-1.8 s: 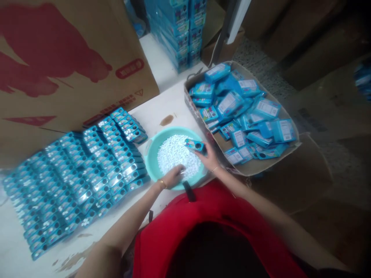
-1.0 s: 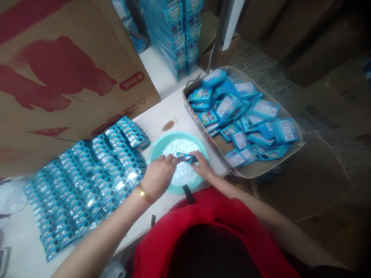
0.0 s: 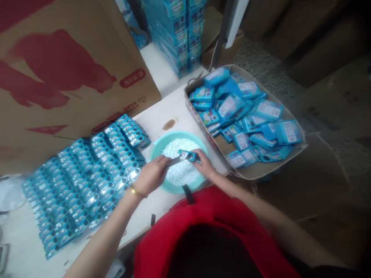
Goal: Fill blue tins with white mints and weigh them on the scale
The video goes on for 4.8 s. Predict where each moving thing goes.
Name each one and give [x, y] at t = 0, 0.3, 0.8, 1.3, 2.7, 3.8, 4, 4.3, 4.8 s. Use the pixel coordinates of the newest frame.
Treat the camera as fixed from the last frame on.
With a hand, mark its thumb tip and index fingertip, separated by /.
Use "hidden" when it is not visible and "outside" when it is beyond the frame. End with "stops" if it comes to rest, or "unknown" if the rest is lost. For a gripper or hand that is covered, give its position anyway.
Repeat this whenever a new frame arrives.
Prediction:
small metal scoop: [175, 161] [173, 153] [150, 140] [139, 140] [177, 167] [156, 161] [152, 157] [150, 147] [161, 150]
blue mint tin: [188, 156] [186, 156] [157, 144] [140, 146] hidden hidden hidden hidden hidden
blue mint tin: [210, 117] [210, 117] [210, 117] [207, 113] [192, 160] [202, 156] [202, 157] [199, 156] [196, 150]
left hand: [169, 168]/[174, 164] [170, 162]/[169, 156] [153, 150]/[150, 146] [140, 146]/[135, 143] [169, 174]/[174, 169] [157, 173]/[152, 169] [155, 167]/[150, 162] [151, 159]/[148, 153] [156, 158]/[157, 152]
right hand: [192, 160]/[191, 154] [189, 161]/[188, 155] [195, 140]/[195, 131] [203, 116]/[213, 114] [197, 165]/[196, 157] [204, 164]/[208, 153] [204, 163]/[207, 152] [200, 165]/[204, 154] [197, 157]/[201, 149]

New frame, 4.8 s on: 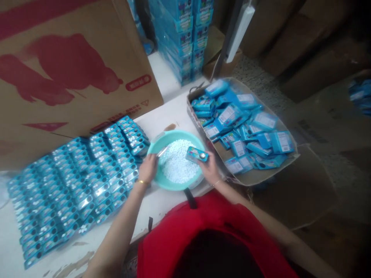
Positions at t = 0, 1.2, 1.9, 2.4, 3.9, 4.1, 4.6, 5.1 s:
small metal scoop: [162, 152] [176, 162] [180, 162] [178, 164] [190, 175] [184, 172] [189, 170] [187, 167]
blue mint tin: [198, 154] [185, 160] [193, 151] [192, 149] [205, 158] [202, 160] [194, 169] [202, 161]
left hand: [157, 160]/[157, 155] [173, 166]/[176, 163] [177, 167]/[181, 164] [173, 169]/[174, 165] [185, 180]/[185, 177] [178, 179]/[179, 174] [184, 176]/[186, 176] [183, 173]/[185, 171]
right hand: [198, 161]/[202, 153] [192, 164]/[186, 156] [194, 157]/[196, 149] [194, 155]/[196, 148] [205, 164]/[209, 156] [203, 166]/[205, 158] [197, 173]/[195, 166] [202, 166]/[205, 158]

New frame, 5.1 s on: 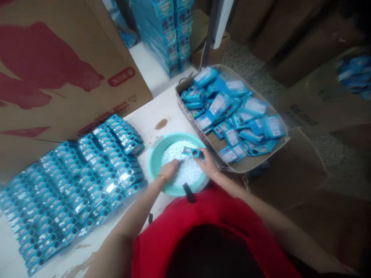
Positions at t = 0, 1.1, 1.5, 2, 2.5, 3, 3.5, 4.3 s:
small metal scoop: [181, 161] [181, 159] [182, 154] [127, 141] [132, 149] [180, 157] [183, 171] [178, 166]
blue mint tin: [194, 153] [186, 158] [181, 161] [131, 149] [136, 154] stops
blue mint tin: [255, 107] [255, 107] [255, 107] [246, 107] [216, 130] [206, 167] [203, 160] [184, 163]
left hand: [177, 167]/[179, 165] [171, 165]/[174, 164] [176, 165]/[174, 161] [131, 152]/[126, 152] [134, 156]/[129, 152] [176, 165]/[180, 163] [180, 176]/[181, 172] [172, 172]/[176, 171]
right hand: [195, 158]/[196, 150] [189, 162]/[187, 155] [185, 165]/[185, 153] [238, 114]/[253, 97] [205, 141]/[216, 119] [207, 159]/[205, 156] [203, 161]/[203, 155] [189, 169]/[185, 161]

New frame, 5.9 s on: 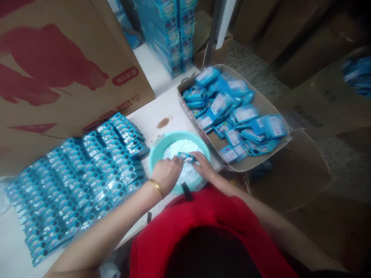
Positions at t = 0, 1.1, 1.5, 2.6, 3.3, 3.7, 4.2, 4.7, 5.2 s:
small metal scoop: [181, 160] [179, 162] [181, 159] [180, 163] [170, 149] [187, 171] [176, 161] [179, 155] [139, 142]
blue mint tin: [187, 158] [191, 153] [185, 158] [191, 152] [191, 152] [194, 148] [186, 156] [185, 159] [144, 146]
left hand: [174, 164]/[177, 163] [173, 170]/[174, 166] [174, 165]/[177, 164] [174, 170]/[175, 166] [167, 157]/[167, 155] [187, 176]/[188, 175] [172, 166]/[173, 164] [176, 167]/[174, 154] [139, 153]/[137, 148]
right hand: [193, 162]/[189, 155] [196, 158]/[193, 150] [192, 162]/[187, 154] [196, 157]/[193, 149] [196, 157]/[193, 150] [196, 154]/[196, 146] [194, 161]/[189, 153] [189, 165]/[187, 156] [221, 101]/[231, 92]

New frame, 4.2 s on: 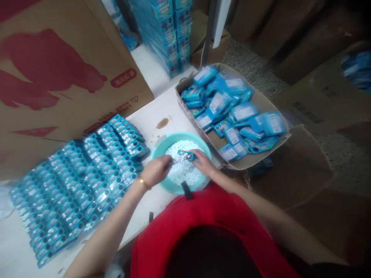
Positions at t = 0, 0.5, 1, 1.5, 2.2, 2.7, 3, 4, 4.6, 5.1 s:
small metal scoop: [176, 161] [179, 155] [138, 143] [134, 151] [183, 169] [191, 168] [174, 160] [174, 154] [188, 172] [179, 161]
blue mint tin: [186, 155] [185, 159] [144, 147] [139, 155] stops
blue mint tin: [218, 103] [218, 103] [218, 103] [216, 108] [211, 189] [206, 193] [199, 162] [193, 155] [196, 151] [186, 159]
left hand: [172, 166]/[173, 164] [175, 167]/[174, 154] [139, 154]/[137, 149] [136, 158]/[131, 153] [181, 173]/[186, 172] [186, 175]/[187, 169] [172, 166]/[173, 159] [167, 159]/[171, 157] [182, 177]/[182, 173] [172, 166]/[177, 163]
right hand: [193, 160]/[188, 153] [189, 164]/[186, 156] [219, 100]/[229, 90] [216, 109]/[221, 97] [237, 206]/[214, 175] [222, 207]/[210, 188] [199, 169]/[201, 160] [194, 160]/[195, 152] [196, 156]/[199, 148] [191, 163]/[186, 155]

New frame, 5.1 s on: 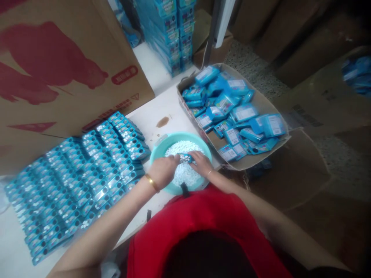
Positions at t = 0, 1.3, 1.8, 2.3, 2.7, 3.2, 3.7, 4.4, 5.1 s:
small metal scoop: [179, 160] [178, 158] [177, 149] [186, 172] [178, 166] [184, 160] [185, 163] [180, 162] [182, 160]
blue mint tin: [185, 158] [189, 155] [190, 153] [193, 147] [191, 154] [189, 158] [194, 151] [190, 154] [185, 165]
left hand: [172, 164]/[177, 162] [174, 166]/[175, 163] [168, 155]/[171, 154] [188, 177]/[189, 173] [176, 173]/[176, 169] [178, 165]/[182, 164] [178, 169]/[182, 168] [174, 169]/[175, 165] [180, 173]/[177, 162]
right hand: [190, 162]/[186, 154] [194, 158]/[191, 151] [193, 159]/[191, 151] [195, 154]/[197, 146] [194, 159]/[194, 151] [191, 162]/[189, 155] [194, 156]/[196, 148] [194, 159]/[192, 152] [184, 169]/[184, 162]

